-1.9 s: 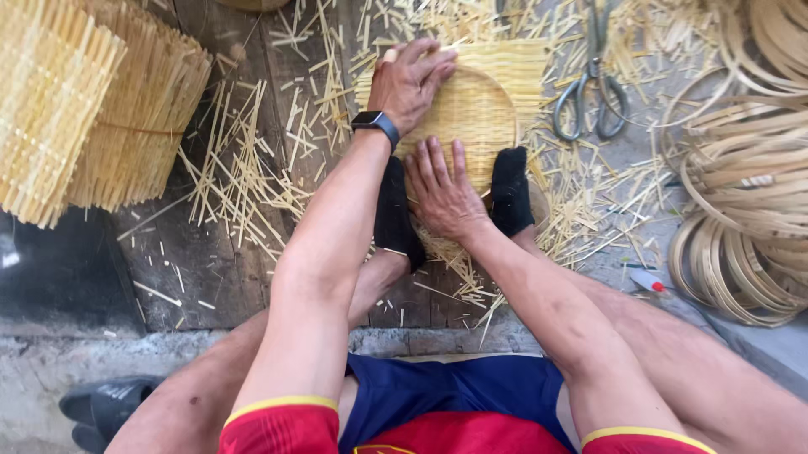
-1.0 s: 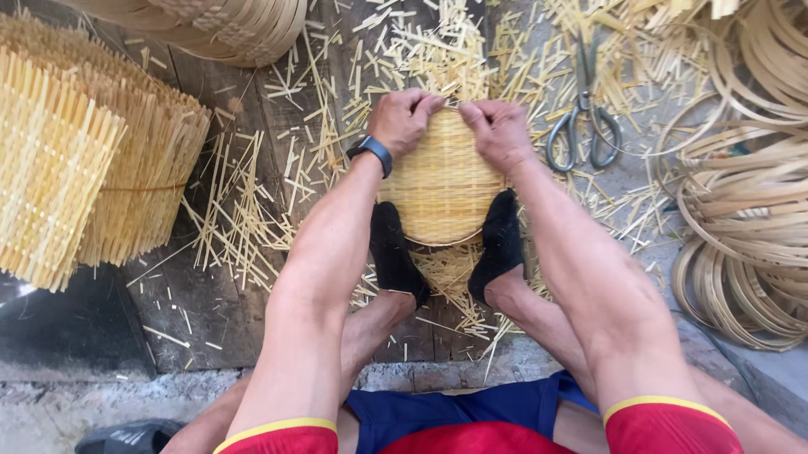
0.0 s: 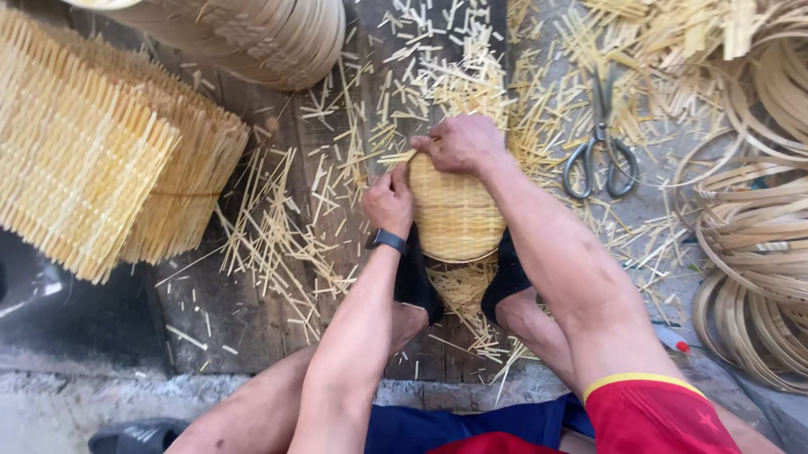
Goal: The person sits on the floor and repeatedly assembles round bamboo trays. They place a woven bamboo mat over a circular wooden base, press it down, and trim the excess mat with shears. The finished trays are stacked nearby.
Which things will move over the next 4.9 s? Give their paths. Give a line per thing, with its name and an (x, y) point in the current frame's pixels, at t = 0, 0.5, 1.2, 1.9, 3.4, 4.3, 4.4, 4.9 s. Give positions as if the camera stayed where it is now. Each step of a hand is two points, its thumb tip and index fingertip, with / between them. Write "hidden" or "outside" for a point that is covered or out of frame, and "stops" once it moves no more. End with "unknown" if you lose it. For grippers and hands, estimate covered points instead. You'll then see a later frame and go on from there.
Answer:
large metal shears: (601, 134) (601, 134) (601, 134) (584, 203) (532, 188) (536, 180) (540, 179) (528, 179)
round wooden base: hidden hidden (460, 216) (440, 202) (465, 209) (469, 211) (468, 212) (469, 218)
woven bamboo mat: (457, 206) (465, 204) (483, 217) (455, 187) (471, 209) (469, 209) (468, 211) (469, 218)
thin bamboo hoop: (457, 206) (465, 204) (459, 226) hidden hidden hidden hidden hidden
left hand: (401, 165)/(398, 169) (418, 161)/(409, 173) (438, 261)/(451, 259) (461, 219)/(450, 177) (498, 233)/(469, 179) (486, 237)/(455, 175) (481, 241)/(464, 174) (470, 255)/(482, 184)
right hand: (410, 144)/(431, 148) (435, 125)/(459, 143) (588, 220)/(593, 212) (566, 233)/(567, 226) (544, 211)/(574, 194) (565, 187)/(577, 186) (564, 187)/(580, 186) (544, 193)/(574, 181)

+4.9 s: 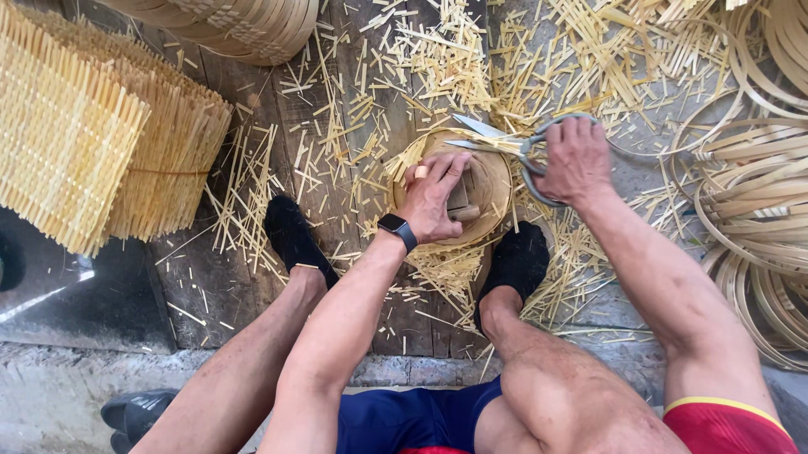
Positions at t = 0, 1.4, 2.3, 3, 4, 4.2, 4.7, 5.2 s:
large metal shears: (520, 146) (524, 145) (523, 146) (522, 148) (572, 116) stops
woven bamboo mat: (452, 187) (436, 181) (441, 181) (445, 186) (453, 196) (452, 200) (456, 198) (459, 177)
thin bamboo hoop: hidden hidden hidden hidden (453, 196) (452, 200) (456, 198) (459, 177)
left hand: (455, 225)/(463, 151) (477, 197)/(437, 145) (475, 201)/(419, 145) (459, 229)/(455, 151) (457, 142)/(448, 133) (461, 137)/(444, 133) (410, 183)/(399, 175) (409, 204)/(418, 203)
right hand: (537, 160)/(569, 146) (552, 146)/(567, 147) (547, 154)/(554, 121) (551, 144)/(570, 144) (502, 183)/(511, 167) (493, 174)/(502, 171) (505, 210)/(505, 202) (500, 210)/(496, 210)

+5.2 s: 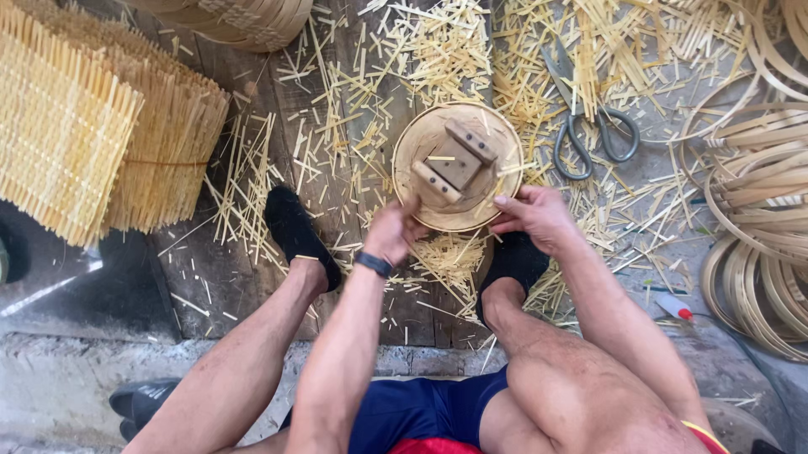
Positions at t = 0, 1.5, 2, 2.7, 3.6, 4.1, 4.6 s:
round wooden base: (457, 165) (584, 160) (595, 159) (594, 156) (464, 140) (460, 132) (460, 132)
woven bamboo mat: (457, 166) (412, 158) (444, 82) outside hidden hidden hidden
thin bamboo hoop: (457, 166) (412, 158) (444, 82) outside hidden hidden hidden
woven bamboo mat: (57, 129) (57, 129) (57, 129) (57, 129) (57, 129) (40, 124) outside
left hand: (407, 194)/(416, 193) (370, 133)/(356, 123) (417, 163)/(434, 149) outside (403, 142)/(392, 124) (150, 159)/(76, 133) (52, 160)/(57, 152)
right hand: (499, 199)/(495, 200) (556, 183)/(622, 122) (564, 179)/(631, 125) (564, 177)/(634, 121) (505, 149)/(497, 147) (531, 158)/(522, 163) (539, 161)/(527, 165)

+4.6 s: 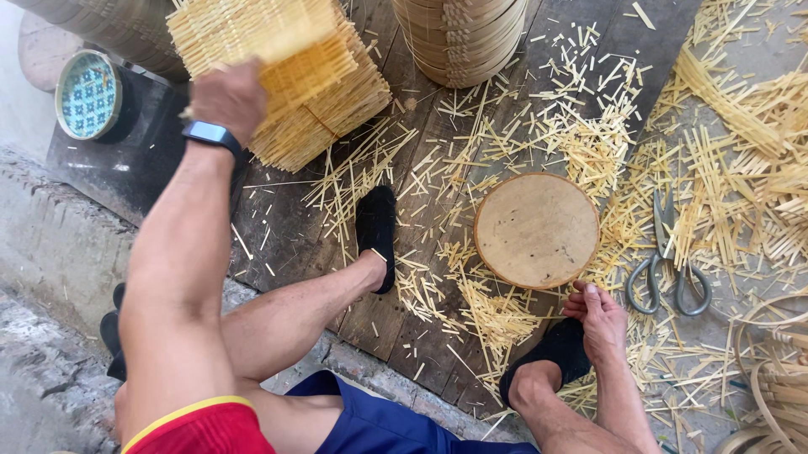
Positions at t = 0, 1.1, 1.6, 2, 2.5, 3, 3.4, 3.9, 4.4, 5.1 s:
woven bamboo mat: (252, 35) (533, 231) (534, 217) (538, 233) stops
thin bamboo hoop: hidden hidden hidden (784, 324) (647, 221) (612, 199) (554, 300) (553, 273) (538, 230) (530, 232)
left hand: (250, 73)/(257, 70) (472, 214)/(463, 200) (466, 194)/(449, 174) (441, 174)/(430, 160) (545, 162)/(568, 184) (596, 292)/(592, 270) (519, 184)/(503, 211) (494, 172)/(488, 198) (482, 200)/(484, 190) (475, 213)/(470, 207)
right hand: (590, 286)/(576, 285) (572, 257)/(579, 247) (694, 301)/(702, 291) (713, 309)/(707, 309) (684, 340)/(675, 322) (744, 227)/(697, 245) (691, 237)/(688, 281) (691, 242)/(672, 277) (595, 261)/(605, 252) (591, 254)/(600, 249)

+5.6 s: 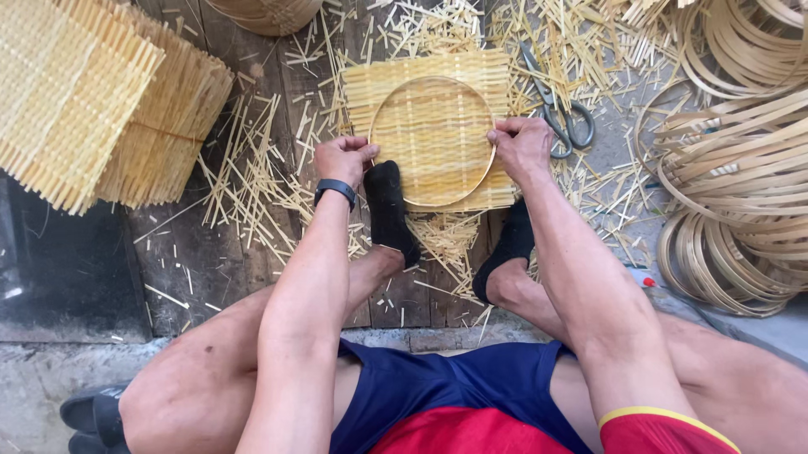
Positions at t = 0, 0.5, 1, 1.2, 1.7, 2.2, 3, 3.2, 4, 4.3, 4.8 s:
large metal shears: (550, 101) (550, 101) (550, 101) (550, 101) (550, 101) (550, 101) (550, 101) (550, 101) (541, 162) (536, 170) (501, 153)
round wooden base: hidden hidden hidden hidden hidden hidden hidden (442, 108) (424, 129) (427, 130) (429, 148)
woven bamboo mat: (429, 131) (429, 131) (442, 105) (439, 104) (435, 130) (433, 133) (425, 122) (450, 114) (429, 126) (431, 126) (432, 141)
thin bamboo hoop: (432, 141) (431, 140) (442, 123) (439, 118) (435, 134) (433, 136) (424, 123) (441, 118) hidden hidden hidden
left hand: (376, 148)/(368, 143) (374, 145)/(368, 142) (431, 65)/(430, 61) (428, 58)/(425, 59) (428, 67)/(419, 82) (424, 67)/(411, 89) (424, 106)/(392, 100) (423, 165)/(421, 151) (448, 149)/(391, 96) (451, 153)/(410, 96) (454, 169)/(422, 109)
right hand: (492, 133)/(501, 123) (491, 131)/(500, 124) (406, 189)/(407, 132) (413, 177)/(413, 126) (452, 67)/(450, 77) (465, 70)/(460, 100) (578, 48)/(593, 67) (617, 123)/(638, 140) (526, 192)/(545, 191) (523, 187)/(543, 181) (515, 162)/(528, 160)

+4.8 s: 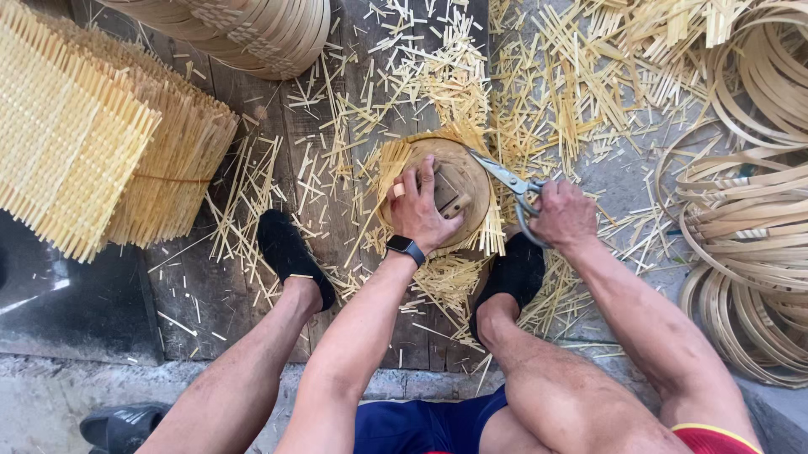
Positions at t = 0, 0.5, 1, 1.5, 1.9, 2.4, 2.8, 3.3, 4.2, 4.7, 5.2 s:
large metal shears: (519, 188) (526, 170) (515, 163) (519, 167) (522, 165) (507, 165) (508, 163) (523, 168) (507, 163) (498, 164) (591, 122)
round wooden base: (437, 192) (444, 196) (451, 198) (451, 202) (446, 203) (438, 200) (438, 203) (437, 199) (443, 203) (440, 204) (435, 204)
woven bamboo mat: (439, 188) (444, 196) (449, 196) (449, 200) (446, 201) (436, 200) (437, 202) (437, 199) (443, 203) (440, 204) (435, 204)
left hand: (464, 212)/(429, 153) (459, 225)/(452, 158) (474, 226)/(449, 156) (453, 242)/(472, 172) (430, 246)/(481, 191) (462, 223)/(405, 164) (450, 245)/(429, 166) (465, 214)/(407, 160) (440, 247)/(468, 179) (470, 230)/(458, 172) (409, 156)/(400, 154)
right hand: (535, 198)/(550, 194) (544, 179)/(561, 169) (537, 182)/(560, 166) (549, 171)/(560, 164) (542, 163)/(554, 162) (532, 174)/(546, 160) (534, 167)/(548, 158) (546, 170)/(560, 162) (531, 171)/(550, 158) (517, 178)/(535, 152) (566, 174)/(591, 151)

